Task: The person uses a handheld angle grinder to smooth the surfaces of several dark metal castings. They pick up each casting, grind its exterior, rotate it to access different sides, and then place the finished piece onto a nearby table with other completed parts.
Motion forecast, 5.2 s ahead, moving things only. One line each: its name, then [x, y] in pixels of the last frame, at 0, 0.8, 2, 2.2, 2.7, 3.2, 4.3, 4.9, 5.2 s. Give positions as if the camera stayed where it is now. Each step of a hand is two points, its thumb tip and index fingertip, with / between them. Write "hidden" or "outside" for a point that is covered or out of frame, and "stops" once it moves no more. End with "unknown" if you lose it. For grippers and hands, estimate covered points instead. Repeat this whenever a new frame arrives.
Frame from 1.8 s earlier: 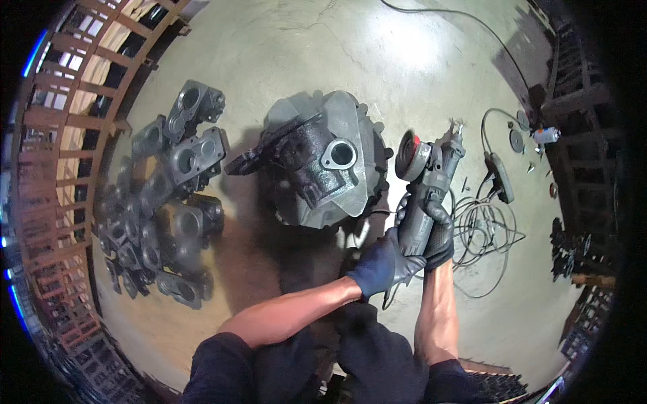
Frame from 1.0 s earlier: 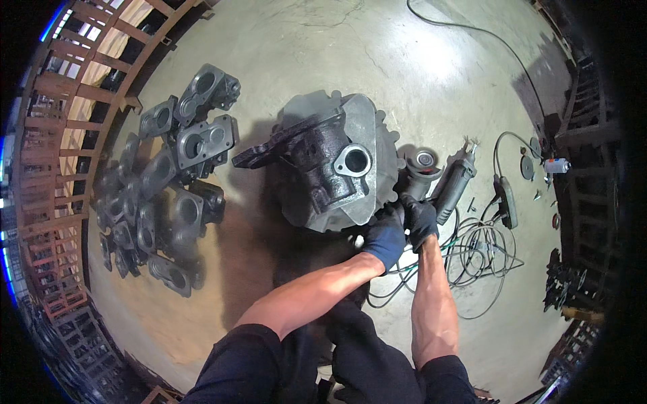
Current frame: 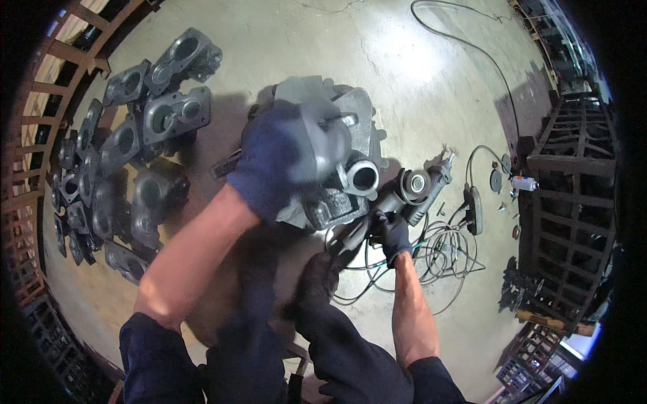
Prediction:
dark flanged metal casting: [337, 190] [337, 190] [324, 154] [329, 153] [330, 153] [328, 153] [327, 155] [326, 155] [320, 157]
small dark cylindrical tool: hidden hidden [386, 247] [387, 243] [441, 225] [390, 173] [368, 162] hidden hidden
left hand: [334, 128]/[329, 113] [378, 144]/[378, 131] [337, 117]/[336, 102] [335, 111]/[340, 103] [341, 105]/[333, 103] [349, 105]/[337, 103] [346, 101]/[332, 108] [340, 97]/[337, 98] [343, 105]/[342, 101]
right hand: [376, 212]/[376, 220] [379, 214]/[378, 222] [391, 236]/[401, 239] [395, 234]/[394, 239] [450, 214]/[461, 190] [385, 165]/[401, 126] [368, 112]/[367, 135] [363, 114]/[373, 145] [355, 119]/[369, 149]

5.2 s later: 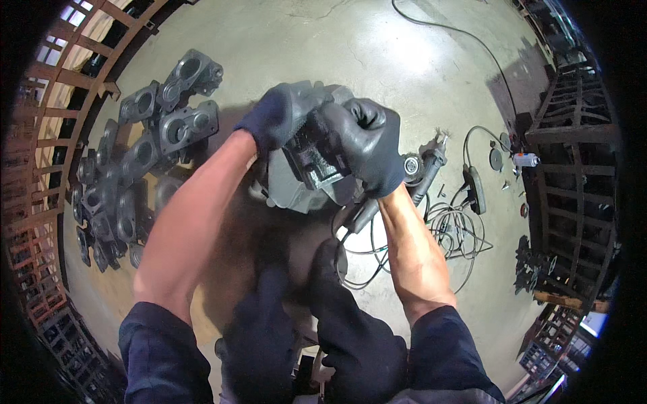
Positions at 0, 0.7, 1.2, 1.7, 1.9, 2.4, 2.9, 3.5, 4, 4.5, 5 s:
black straight die grinder: [429, 170] [429, 170] [429, 170] [429, 170] [429, 170] [429, 170] [445, 154] hidden hidden hidden [488, 11]
dark flanged metal casting: [313, 148] [321, 148] [322, 148] [322, 150] [321, 152] [331, 137] [315, 142] stops
small dark cylindrical tool: hidden hidden hidden [365, 104] [437, 148] [394, 208] [395, 233] stops
left hand: [326, 103]/[328, 99] [327, 99]/[324, 101] [322, 97]/[321, 100] [327, 107]/[327, 108] [323, 103]/[322, 96] [326, 100]/[331, 104] [269, 111]/[282, 80] [434, 343]/[414, 329] [388, 286]/[381, 315] [376, 229]/[378, 258] [349, 258]/[352, 253]
right hand: [331, 113]/[346, 136] [334, 113]/[344, 134] [335, 109]/[348, 132] [375, 79]/[377, 106] [440, 117]/[433, 135] [396, 202]/[397, 211] [421, 174]/[422, 182] [425, 292]/[400, 281] [399, 192]/[350, 215] [391, 157]/[347, 173] [384, 148]/[343, 169]

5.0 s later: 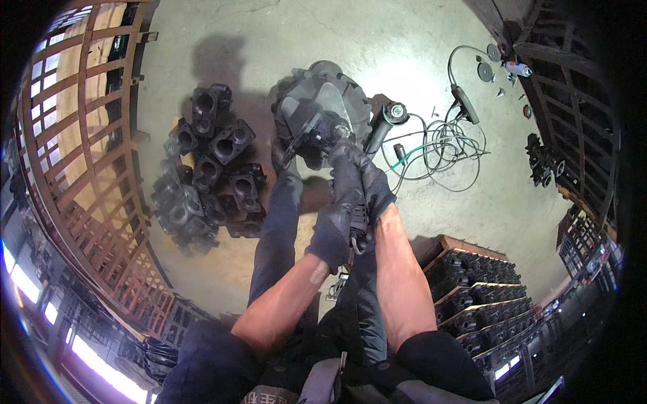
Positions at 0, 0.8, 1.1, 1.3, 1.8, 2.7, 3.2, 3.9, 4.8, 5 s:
black straight die grinder: [348, 183] [346, 180] [351, 182] [350, 180] [350, 181] [355, 187] [434, 155] [428, 104] [418, 120] [418, 120]
dark flanged metal casting: [318, 135] [318, 135] [318, 135] [318, 135] [318, 135] [318, 135] [318, 135] [332, 130] [327, 123] [328, 123]
small dark cylindrical tool: [400, 154] [400, 154] [400, 154] [400, 154] [400, 154] [400, 154] [400, 154] [400, 154] [403, 164] [387, 154]
left hand: [352, 206]/[355, 200] [354, 200]/[356, 204] [357, 207]/[358, 211] [359, 206]/[360, 212] [362, 203]/[361, 203] [360, 208]/[360, 215] [414, 207]/[401, 181] [317, 120]/[307, 107] [305, 108]/[304, 105] [307, 107]/[305, 100]
right hand: [355, 148]/[339, 159] [352, 146]/[338, 155] [354, 150]/[339, 155] [352, 145]/[338, 149] [352, 145]/[339, 155] [355, 154]/[338, 164] [426, 154]/[428, 149] [425, 106]/[436, 106] [405, 159]/[407, 152] [392, 153]/[398, 138]

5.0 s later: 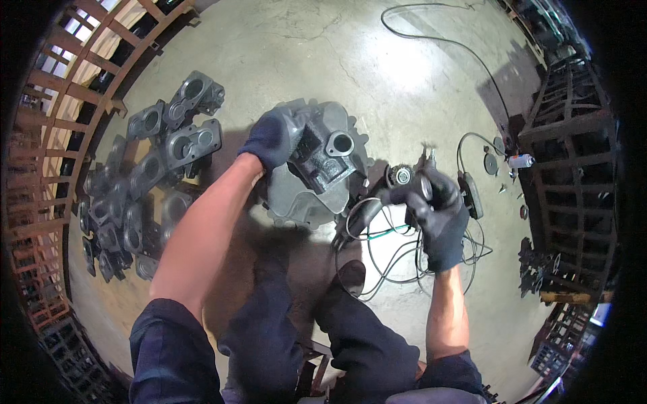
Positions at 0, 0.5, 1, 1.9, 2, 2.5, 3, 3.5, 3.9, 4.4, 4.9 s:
dark flanged metal casting: [319, 155] [319, 157] [321, 156] [311, 158] [311, 154] [311, 150] [312, 165] [339, 322] hidden hidden hidden
small dark cylindrical tool: [400, 195] [348, 140] [342, 142] [332, 135] [331, 133] [403, 230] [383, 242] hidden hidden hidden hidden
left hand: [306, 112]/[305, 112] [317, 110]/[311, 109] [316, 110]/[309, 109] [297, 120]/[304, 113] [301, 123]/[310, 114] [312, 128]/[319, 121] [314, 145]/[319, 139] outside/[461, 402] unknown
right hand: [408, 195]/[417, 177] [352, 150]/[363, 120] [345, 154]/[347, 126] [329, 140]/[346, 128] [330, 135]/[348, 122] [402, 223]/[407, 235] [389, 238]/[393, 240] [371, 324]/[332, 310] unknown

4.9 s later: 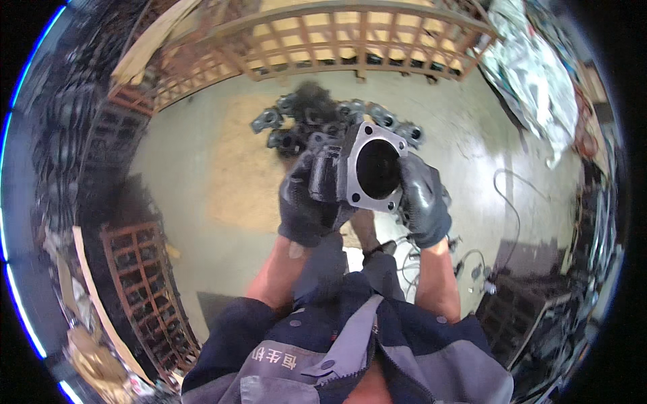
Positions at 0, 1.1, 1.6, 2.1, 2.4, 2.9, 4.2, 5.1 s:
dark flanged metal casting: [359, 170] [186, 242] [150, 277] [138, 306] [144, 329] [161, 350] [181, 392] outside
left hand: [352, 179]/[338, 152] [189, 235]/[184, 227] [150, 283]/[141, 288] [150, 336]/[142, 326] [153, 338]/[149, 331] [173, 364]/[171, 360] [181, 386]/[185, 394] [208, 387]/[225, 394]
right hand: [401, 183]/[398, 161] [161, 237]/[153, 234] [136, 261]/[131, 262] [123, 295]/[121, 299] [120, 332]/[122, 333] [145, 351]/[148, 349] [171, 393]/[172, 391] outside

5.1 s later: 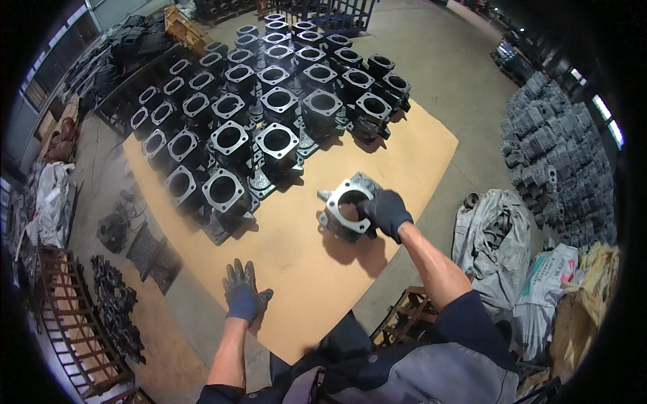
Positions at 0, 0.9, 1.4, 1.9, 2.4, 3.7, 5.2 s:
dark flanged metal casting: [350, 207] [335, 156] [329, 155] [328, 156] [333, 158] hidden hidden
left hand: [270, 293]/[247, 264] [269, 299]/[246, 271] [268, 303]/[245, 275] [266, 302]/[242, 273] [270, 301]/[246, 273] [168, 390]/[166, 388] [96, 309]/[98, 312]
right hand: [360, 206]/[367, 212] [345, 150]/[352, 154] [337, 143]/[347, 150] [351, 180]/[358, 165] [346, 179]/[353, 161] [215, 296]/[220, 293] [101, 222]/[106, 219]

